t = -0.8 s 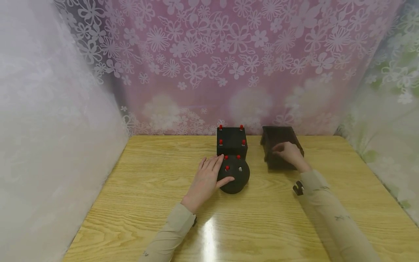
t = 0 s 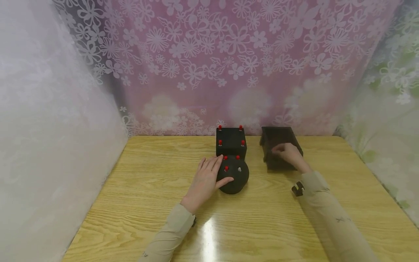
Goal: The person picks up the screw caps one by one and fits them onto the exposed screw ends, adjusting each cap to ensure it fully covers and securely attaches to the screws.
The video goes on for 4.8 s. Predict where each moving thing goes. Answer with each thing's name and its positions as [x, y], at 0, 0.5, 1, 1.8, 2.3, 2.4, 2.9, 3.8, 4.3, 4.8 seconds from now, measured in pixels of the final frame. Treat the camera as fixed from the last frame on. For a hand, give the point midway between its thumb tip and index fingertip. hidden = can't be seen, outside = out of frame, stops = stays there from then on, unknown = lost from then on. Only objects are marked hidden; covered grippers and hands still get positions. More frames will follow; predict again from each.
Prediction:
small red screw cap: hidden [273, 146] [275, 148] [269, 156] [265, 159] [263, 160] [254, 158] [240, 166] [240, 167] hidden
right hand: [276, 151] [277, 146] [280, 146] [274, 152] [267, 154] [266, 155] [257, 157] [244, 164] [244, 166] unknown

